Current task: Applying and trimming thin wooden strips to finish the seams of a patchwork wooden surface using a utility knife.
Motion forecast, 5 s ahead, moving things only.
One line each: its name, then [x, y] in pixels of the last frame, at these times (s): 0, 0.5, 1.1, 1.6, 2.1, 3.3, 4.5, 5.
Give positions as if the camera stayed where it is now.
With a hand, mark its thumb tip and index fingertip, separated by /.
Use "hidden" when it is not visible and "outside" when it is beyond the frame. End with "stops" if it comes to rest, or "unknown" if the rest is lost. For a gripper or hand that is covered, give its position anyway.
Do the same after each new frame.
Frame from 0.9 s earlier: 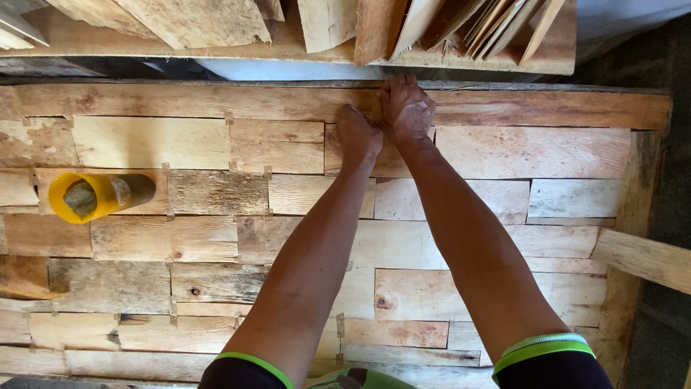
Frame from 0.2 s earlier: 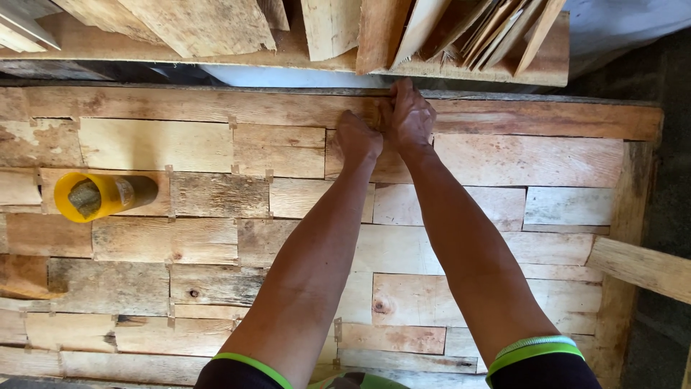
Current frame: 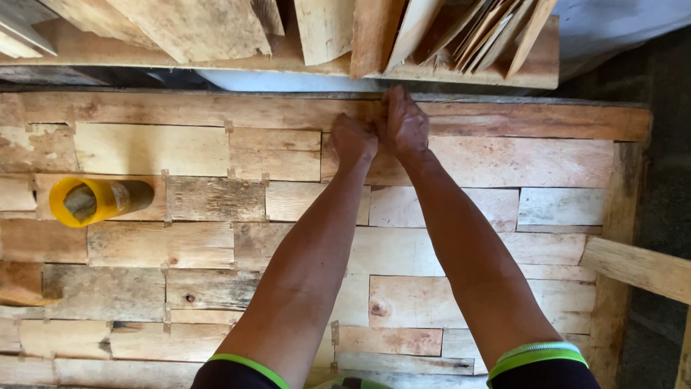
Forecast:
red utility knife: hidden hidden hidden hidden hidden [438, 180] [395, 127] [420, 182]
thin tan tape strip: [377, 119] [375, 121] [374, 125] [373, 124] [368, 121] [364, 125] [372, 125] [338, 142]
left hand: [375, 131]/[353, 124] [375, 137]/[354, 134] [373, 138]/[360, 146] [362, 132]/[360, 128] [351, 126]/[355, 130] [362, 120]/[365, 121] [365, 127]/[373, 125] [336, 134]/[341, 142]
right hand: [374, 119]/[389, 97] [379, 123]/[390, 90] [373, 125]/[389, 95] [377, 134]/[388, 93] [385, 124]/[387, 93] [452, 212]/[462, 202] [421, 153]/[424, 135] [443, 200]/[443, 189]

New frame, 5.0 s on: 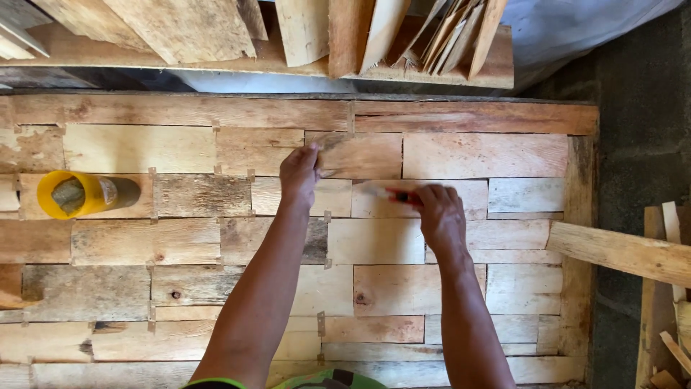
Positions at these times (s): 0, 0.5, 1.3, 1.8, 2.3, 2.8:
red utility knife: [397, 196] [396, 224] [417, 222] stops
thin tan tape strip: [318, 151] [310, 201] [324, 218] [357, 219] [334, 182] [331, 150]
left hand: [316, 145]/[322, 152] [312, 203]/[312, 200] [320, 214]/[321, 207] [316, 153]/[301, 121] [317, 154]/[304, 125] [325, 163]/[319, 142]
right hand: [416, 204]/[416, 193] [398, 244]/[401, 225] [334, 216]/[341, 207] [373, 220]/[385, 212] [346, 172]/[352, 159] [348, 147]/[349, 131]

